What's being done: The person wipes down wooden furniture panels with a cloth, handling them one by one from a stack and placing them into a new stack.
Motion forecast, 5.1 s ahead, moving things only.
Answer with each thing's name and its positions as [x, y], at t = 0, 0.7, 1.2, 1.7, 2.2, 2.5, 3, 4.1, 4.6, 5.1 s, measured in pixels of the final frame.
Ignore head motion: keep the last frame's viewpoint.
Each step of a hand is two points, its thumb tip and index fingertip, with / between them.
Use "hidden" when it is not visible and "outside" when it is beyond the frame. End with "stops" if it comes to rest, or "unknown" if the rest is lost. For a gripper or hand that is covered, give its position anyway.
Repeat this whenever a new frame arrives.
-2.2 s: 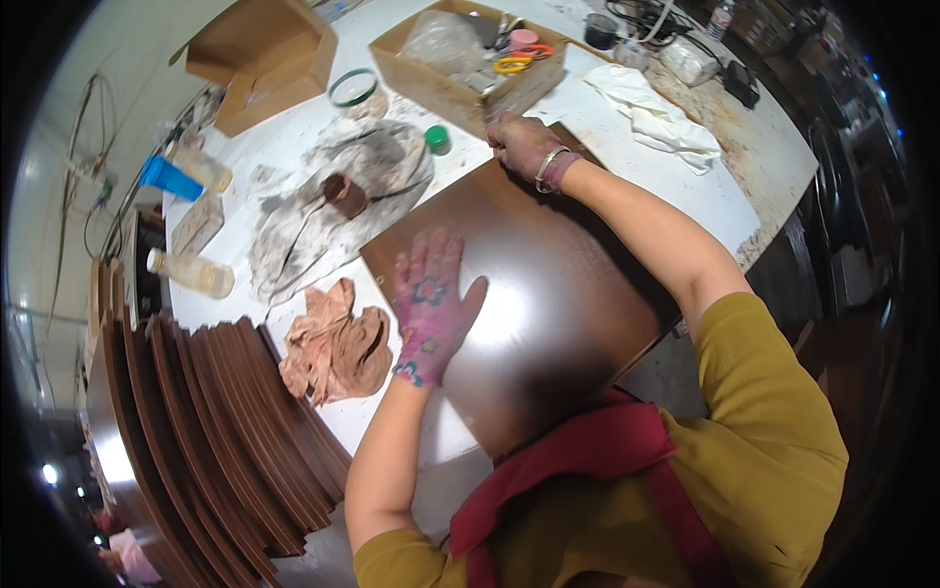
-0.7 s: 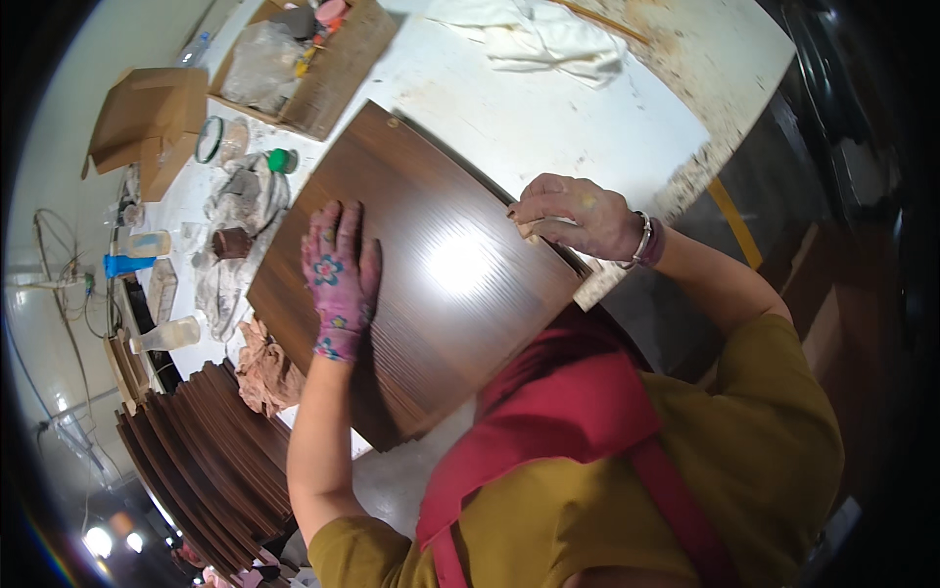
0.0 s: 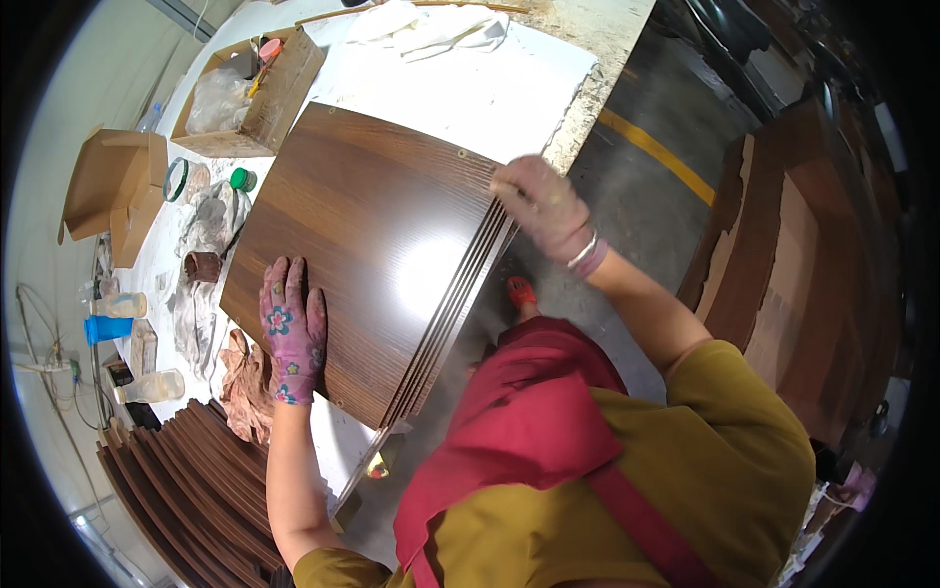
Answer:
dark brown wooden panel: [367, 250] [362, 260] [353, 269] [335, 266] [308, 258] [319, 266] [337, 280] [325, 268] [335, 263] [346, 242]
small stained wiping cloth: [498, 181] [414, 334] [387, 300] [346, 429] [298, 392] [218, 308] [216, 297] [339, 419] hidden hidden
left hand: [312, 289]/[298, 258] [313, 284]/[297, 256] [327, 278]/[303, 254] [426, 294]/[377, 263] [419, 296]/[376, 271] unknown
right hand: [497, 192]/[496, 180] [422, 344]/[413, 335] [387, 307]/[383, 291] [383, 421]/[376, 422] [317, 399]/[313, 385] [231, 315]/[228, 310] [223, 297]/[218, 301] [359, 415]/[356, 413] [400, 554]/[389, 553] [341, 508]/[315, 518]

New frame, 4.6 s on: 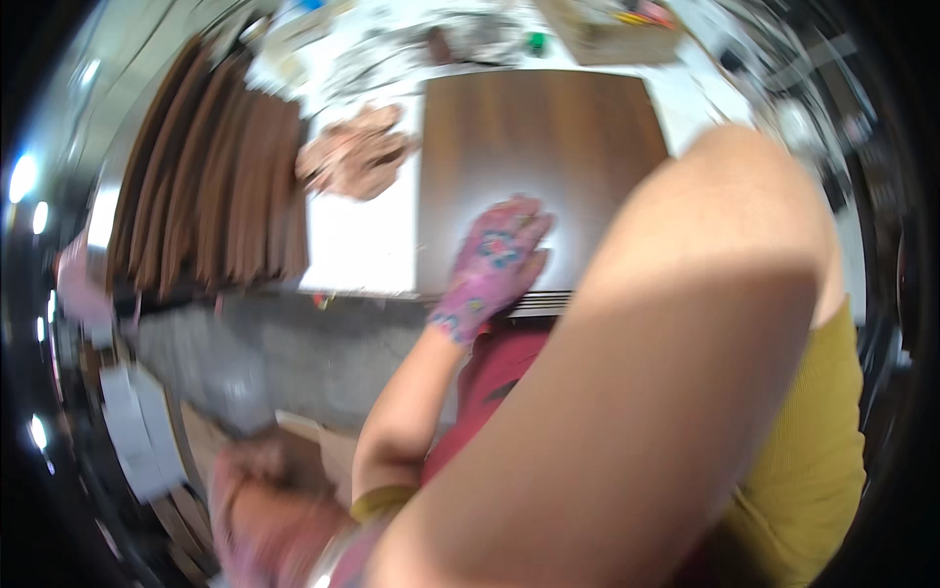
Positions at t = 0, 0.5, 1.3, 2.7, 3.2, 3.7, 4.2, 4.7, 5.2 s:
dark brown wooden panel: [540, 173] [570, 177] [573, 150] [580, 181] [545, 178] [545, 188] [526, 202] [533, 201] [539, 190]
small stained wiping cloth: hidden hidden [597, 170] [693, 212] [688, 218] [691, 225] [420, 61] [443, 67] [606, 66]
left hand: [541, 254]/[542, 218] [527, 188]/[536, 166] [465, 40]/[479, 50] [608, 285]/[625, 261] [450, 84]/[437, 63] [462, 96]/[444, 75] [510, 166]/[507, 128] [509, 171]/[496, 142] [488, 158]/[484, 112]
right hand: [355, 417]/[347, 406] [400, 347]/[366, 329] [590, 176]/[594, 158] [706, 219]/[697, 204] [673, 236]/[681, 214] [703, 225]/[700, 206] [419, 73]/[421, 68] [441, 83]/[443, 78] [605, 76]/[605, 76]

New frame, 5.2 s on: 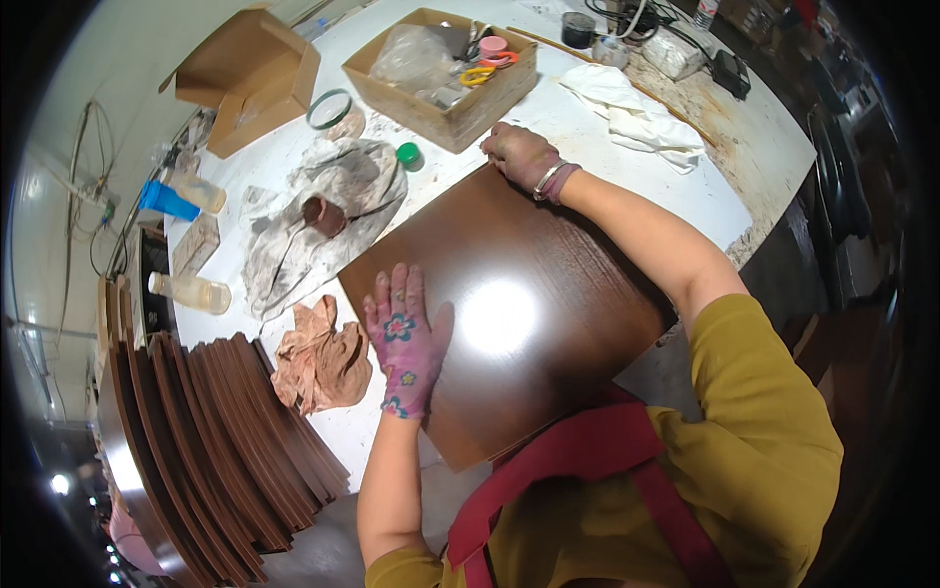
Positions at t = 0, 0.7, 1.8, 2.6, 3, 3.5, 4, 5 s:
dark brown wooden panel: [502, 309] [524, 280] [532, 287] [536, 302] [523, 309] [519, 313] [509, 325] [466, 280]
small stained wiping cloth: [489, 143] [545, 156] [597, 192] [687, 319] [636, 351] [607, 356] [478, 464] [375, 384]
left hand: [442, 307]/[414, 269] [522, 309]/[516, 265] [511, 302]/[508, 258] [514, 290]/[508, 249] [465, 329]/[471, 293] [472, 324]/[472, 289] [479, 325]/[475, 291] [555, 376]/[529, 336]
right hand: [494, 155]/[493, 153] [546, 155]/[539, 151] [605, 200]/[591, 193] [693, 331]/[690, 320] [634, 354]/[641, 346] [605, 366]/[610, 356] [485, 469]/[476, 461] [399, 396]/[397, 389]

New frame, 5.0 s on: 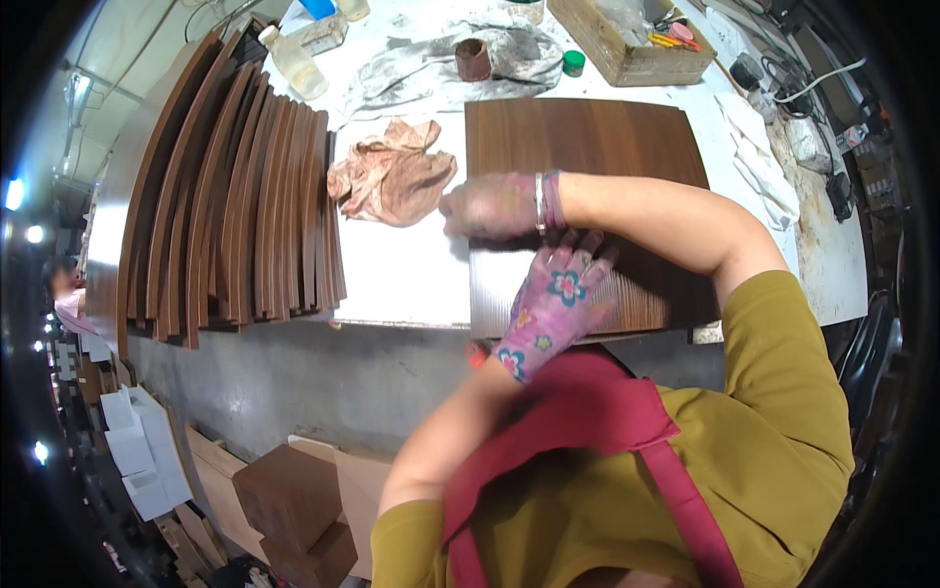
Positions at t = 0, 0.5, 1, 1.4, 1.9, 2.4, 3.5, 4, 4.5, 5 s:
dark brown wooden panel: [587, 169] [575, 217] [589, 192] [594, 217] [585, 203] [597, 170] [193, 168] [121, 162] stops
small stained wiping cloth: [446, 210] [456, 80] [458, 181] [675, 142] [719, 201] [743, 209] [80, 197] [362, 46] [646, 170] [668, 194]
left hand: [611, 301]/[611, 250] [611, 303]/[606, 252] [615, 302]/[606, 252] [506, 282]/[491, 244] [502, 277]/[491, 268] [541, 322]/[511, 237] [98, 262]/[97, 247] [87, 313]/[86, 274] [578, 270]/[589, 231] [512, 170]/[510, 134]
right hand: [462, 233]/[462, 228] [466, 90]/[460, 85] [470, 206]/[463, 203] [679, 159]/[671, 147] [721, 208]/[716, 192] [744, 201]/[738, 178] [82, 202]/[81, 178] [374, 67]/[368, 38] [653, 188]/[646, 161] [666, 203]/[660, 183]

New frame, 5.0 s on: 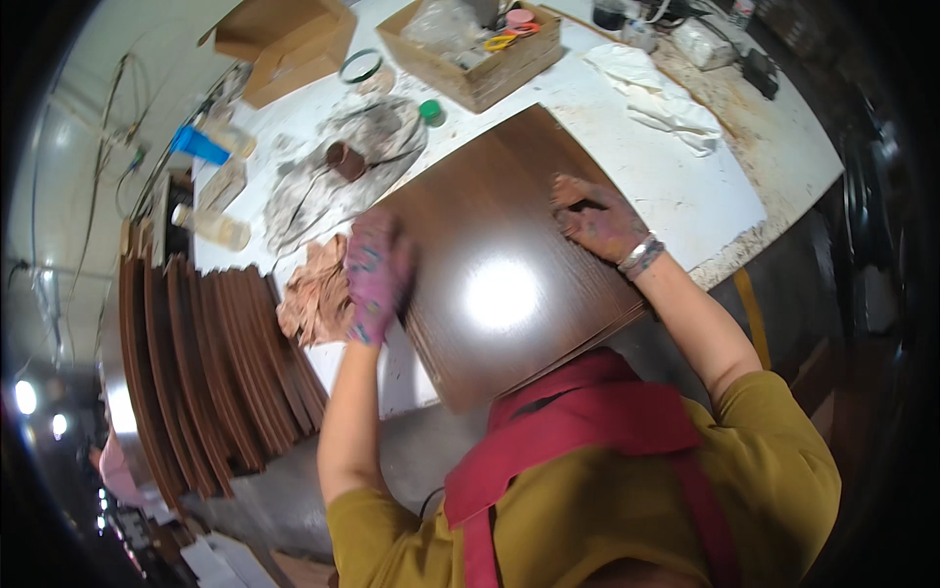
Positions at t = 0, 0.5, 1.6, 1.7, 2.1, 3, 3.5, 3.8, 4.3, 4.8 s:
dark brown wooden panel: [507, 257] [488, 280] [510, 251] [514, 246] [536, 231] [538, 230] [540, 229] [540, 230] [541, 233] [545, 242]
small stained wiping cloth: [566, 197] [356, 194] [544, 87] [574, 83] [543, 101] [536, 87] [537, 94] [558, 128] [601, 165] [642, 226]
left hand: [414, 252]/[399, 220] [498, 261]/[479, 222] [484, 271]/[470, 228] [480, 271]/[467, 228] [526, 231]/[520, 192] [524, 234]/[520, 195] [523, 235]/[519, 193] [521, 234]/[517, 194] [519, 231]/[516, 191] [516, 225]/[516, 187]
right hand: [566, 207]/[554, 190] [361, 210]/[359, 198] [547, 100]/[545, 99] [569, 94]/[570, 93] [548, 106]/[542, 101] [535, 104]/[528, 99] [540, 104]/[534, 100] [562, 129]/[554, 126] [601, 164]/[594, 162] [650, 235]/[641, 230]

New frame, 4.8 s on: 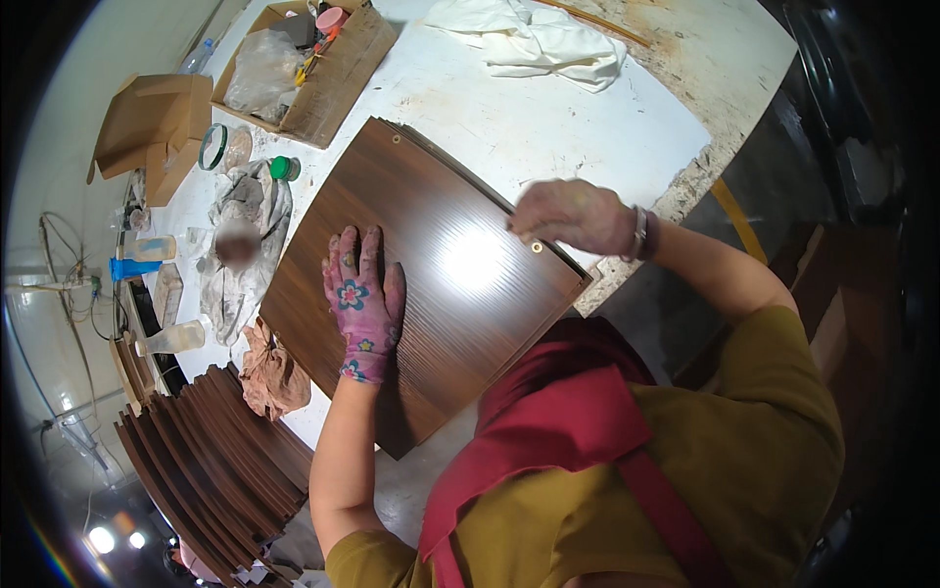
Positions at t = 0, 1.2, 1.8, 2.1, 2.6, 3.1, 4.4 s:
dark brown wooden panel: [419, 279] [410, 303] [401, 315] [382, 314] [374, 310] [386, 312] [388, 282]
small stained wiping cloth: [519, 228] [523, 331] [391, 447] [349, 403] [363, 442] [260, 297] [387, 459]
left hand: [389, 267]/[373, 229] [361, 325]/[347, 295] [362, 324]/[347, 296] [458, 367]/[424, 335] [449, 366]/[424, 338] [464, 365]/[425, 326] [459, 337]/[448, 310]
right hand: [531, 236]/[520, 232] [521, 341]/[517, 329] [402, 452]/[397, 440] [365, 421]/[359, 403] [374, 447]/[375, 433] [269, 317]/[266, 306] [404, 465]/[402, 461]

